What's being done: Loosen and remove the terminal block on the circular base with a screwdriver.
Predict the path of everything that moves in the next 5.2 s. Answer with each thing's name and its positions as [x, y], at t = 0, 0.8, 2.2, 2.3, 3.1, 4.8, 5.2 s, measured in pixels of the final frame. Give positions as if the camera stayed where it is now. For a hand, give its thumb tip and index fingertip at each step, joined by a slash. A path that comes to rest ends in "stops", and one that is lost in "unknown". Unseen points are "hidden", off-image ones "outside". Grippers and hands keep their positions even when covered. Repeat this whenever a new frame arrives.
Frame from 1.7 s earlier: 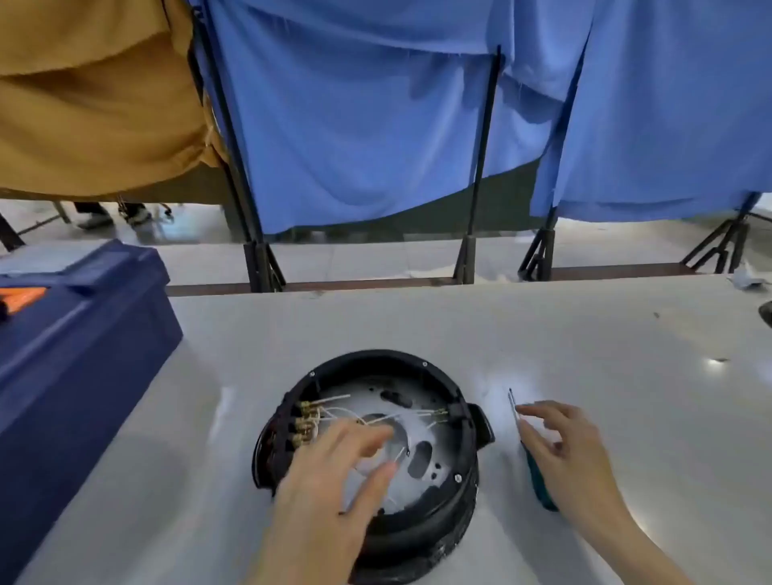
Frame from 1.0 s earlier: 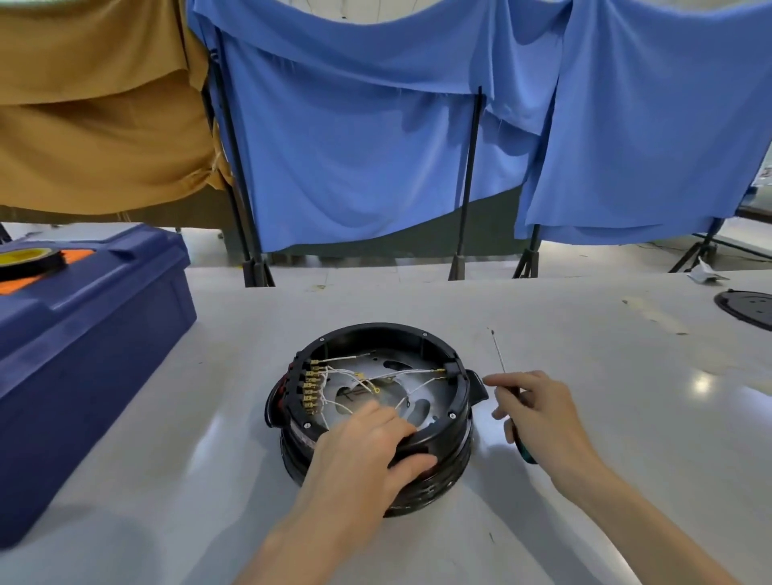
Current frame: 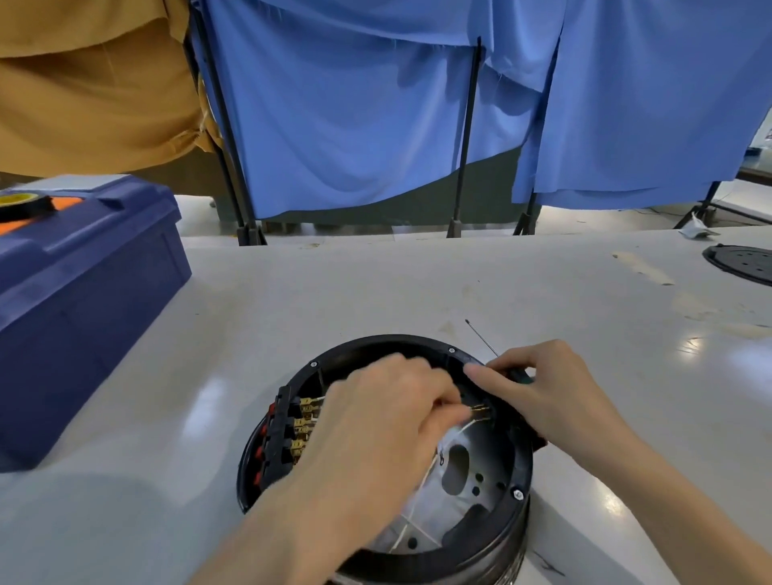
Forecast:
round black appliance base: [388, 468] [392, 470] [388, 475] [388, 475] [388, 475] [379, 482] [379, 480]
teal-handled screwdriver: [519, 378] [507, 373] [597, 393] [612, 372] [597, 360] hidden [563, 527]
left hand: [487, 394]/[465, 398] [470, 404]/[475, 391] [476, 407]/[475, 418] [474, 409]/[475, 420] [485, 362]/[481, 361] [471, 408]/[473, 414] [480, 402]/[469, 409]
right hand: [463, 366]/[475, 388] [467, 355]/[485, 392] [560, 344]/[545, 304] [585, 325]/[553, 324] [532, 328]/[474, 355] unknown

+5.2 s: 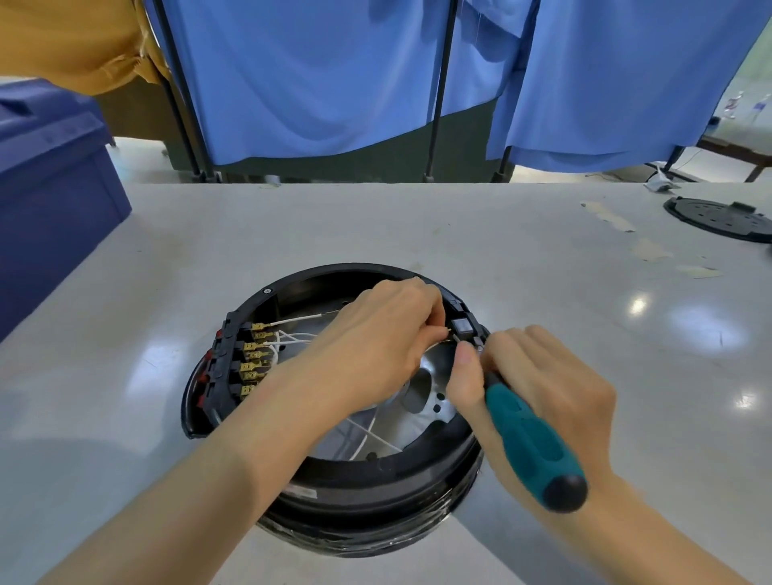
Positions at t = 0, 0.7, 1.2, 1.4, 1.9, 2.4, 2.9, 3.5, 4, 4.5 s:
round black appliance base: [340, 400] [336, 394] [344, 394] [341, 394] [332, 396] [334, 395] [353, 382] [330, 389] [315, 388] [315, 388]
teal-handled screwdriver: [525, 434] [557, 408] [528, 293] [490, 295] [500, 317] [499, 312] [515, 310] [494, 314] [484, 319] [542, 277]
short white wire with terminals: hidden hidden hidden hidden hidden [428, 321] [328, 304] [378, 317] [399, 309] [447, 270]
left hand: [447, 322]/[436, 331] [432, 310]/[428, 316] [417, 322]/[420, 308] [407, 321]/[426, 298] [400, 322]/[415, 311] [403, 322]/[414, 311] [296, 310]/[309, 318] [365, 308]/[372, 327] [399, 302]/[397, 311] [398, 305]/[401, 273]
right hand: [471, 335]/[493, 383] [481, 340]/[475, 380] [489, 237]/[473, 261] [444, 267]/[452, 286] [445, 293]/[469, 321] [441, 293]/[475, 320] [461, 286]/[492, 319] [434, 291]/[471, 321] [404, 302]/[447, 311] [468, 280]/[511, 283]

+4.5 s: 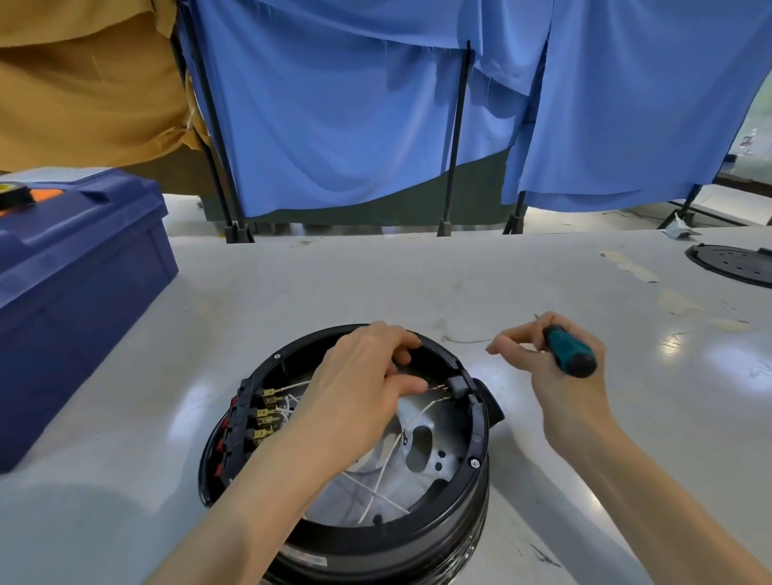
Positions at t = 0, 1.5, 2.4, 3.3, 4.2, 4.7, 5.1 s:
teal-handled screwdriver: [566, 349] [489, 378] [494, 383] [494, 380] [501, 365] [497, 370] [506, 371]
left hand: [428, 375]/[430, 344] [412, 391]/[427, 395] [405, 391]/[411, 397] [403, 385]/[403, 393] [436, 381]/[436, 400] [442, 376]/[429, 386] [436, 382]/[417, 396]
right hand: [494, 348]/[536, 355] [445, 381]/[475, 381] [448, 381]/[477, 382] [445, 378]/[474, 382] [451, 366]/[480, 374] [453, 365]/[479, 370] [453, 369]/[484, 369]

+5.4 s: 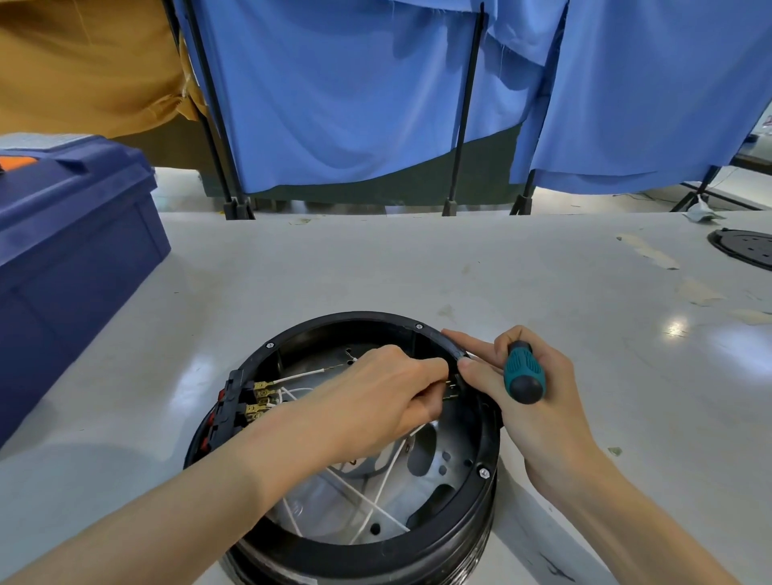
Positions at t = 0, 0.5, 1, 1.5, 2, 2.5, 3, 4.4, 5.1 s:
round black appliance base: [350, 454] [349, 452] [349, 452] [365, 453] [408, 504] [428, 505] [474, 525] [402, 494] [401, 482]
teal-handled screwdriver: [522, 370] [587, 327] [592, 320] [500, 381] [523, 345] [513, 324] [591, 332] [549, 346] [537, 352]
short white wire with brass connector: [293, 378] [293, 378] [293, 378] [293, 378] [293, 378] [293, 378] [293, 378] [464, 385] [443, 378]
left hand: [438, 380]/[415, 395] [446, 383]/[425, 398] [447, 381]/[426, 401] [412, 325]/[421, 302] [336, 375]/[302, 356] [330, 370]/[300, 374] [362, 448]/[397, 389] [466, 362]/[458, 362] [463, 371]/[461, 390]
right hand: [463, 362]/[499, 367] [511, 290]/[530, 341] [514, 296]/[511, 325] [471, 403]/[489, 372] [463, 351]/[510, 337] [438, 321]/[499, 321] [518, 310]/[530, 362] [492, 316]/[495, 340] [474, 342]/[490, 355]

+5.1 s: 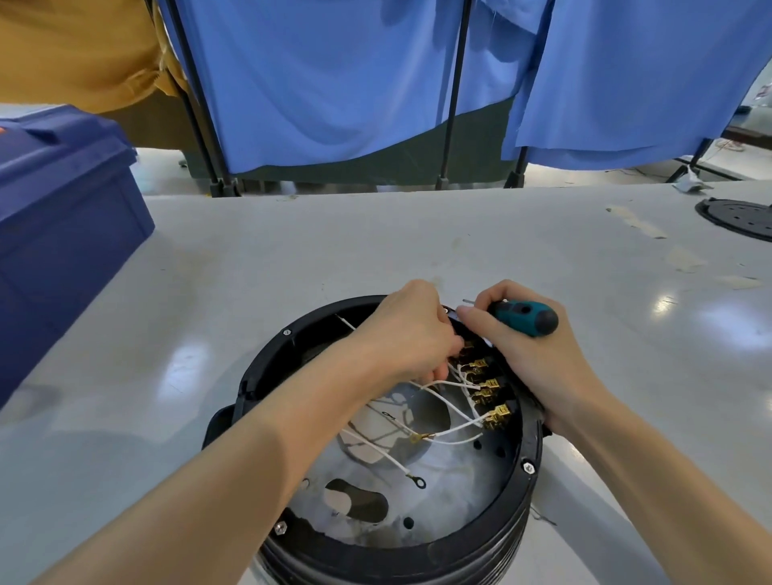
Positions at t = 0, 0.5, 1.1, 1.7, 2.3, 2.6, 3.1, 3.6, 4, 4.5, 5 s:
round black appliance base: [388, 444] [387, 445] [386, 436] [386, 436] [384, 442] [386, 445] [385, 447] [385, 436] [378, 438] [385, 428] [378, 435]
teal-handled screwdriver: [521, 316] [528, 321] [589, 318] [576, 320] [527, 325] [528, 327] [533, 329] [538, 326] [536, 328] [578, 324] [533, 325]
short white wire with brass connector: [429, 344] [414, 340] [510, 209] [486, 321] stops
white wire with two brass connectors: [451, 384] [451, 384] [451, 384] [451, 384] [453, 386] [456, 387] [474, 391] [435, 369] [429, 306] [450, 293] hidden
left hand: [450, 337]/[448, 356] [394, 345]/[410, 360] [503, 208]/[497, 221] [457, 274]/[471, 275] [475, 362]/[466, 369] [469, 366]/[457, 377] [450, 369]/[469, 383] [423, 355]/[432, 376] [421, 289]/[427, 304] [440, 265]/[446, 283] [469, 298]/[470, 304]
right hand: [459, 308]/[475, 320] [460, 311]/[481, 327] [551, 278]/[530, 296] [533, 284]/[521, 303] [465, 315]/[488, 329] [459, 329]/[492, 329] [461, 330]/[494, 330] [465, 322]/[501, 327] [467, 310]/[493, 330] [536, 282]/[527, 302] [471, 307]/[495, 322]

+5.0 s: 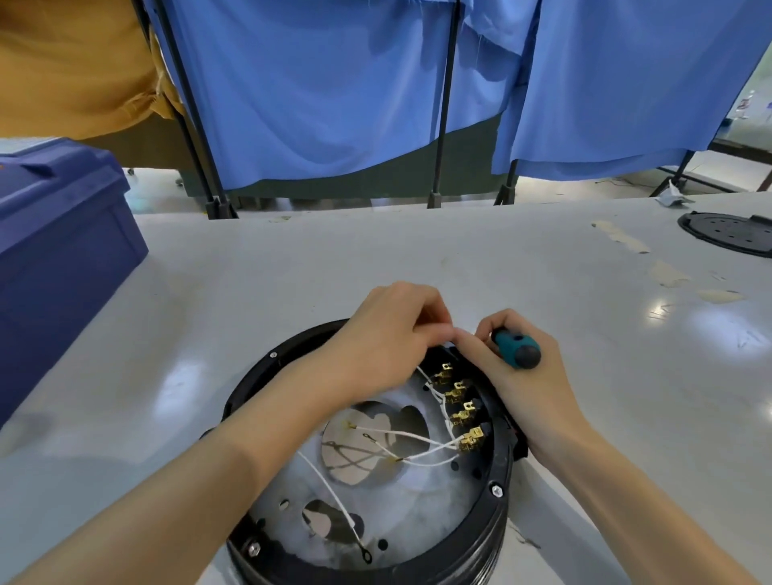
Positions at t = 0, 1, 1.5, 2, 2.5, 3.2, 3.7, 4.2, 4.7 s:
teal-handled screwdriver: [514, 347] [500, 345] [494, 345] [498, 348] [520, 340] [560, 314] [537, 323] [486, 342] [486, 342]
white wire with ring terminal: [431, 451] hidden hidden [423, 429] [442, 355] [474, 314] hidden hidden hidden
left hand: [452, 321]/[453, 328] [463, 411]/[460, 420] [448, 409]/[449, 422] [423, 416]/[419, 437] [446, 347]/[442, 359] [396, 346]/[402, 314] [380, 368]/[396, 355] [409, 368]/[430, 371] [427, 365]/[429, 356]
right hand: [454, 330]/[478, 344] [459, 363]/[465, 347] [440, 352]/[466, 348] [437, 349]/[470, 351] [448, 344]/[488, 331] [509, 308]/[544, 303] [515, 297]/[528, 317] [442, 337]/[465, 337] [443, 334]/[466, 339]

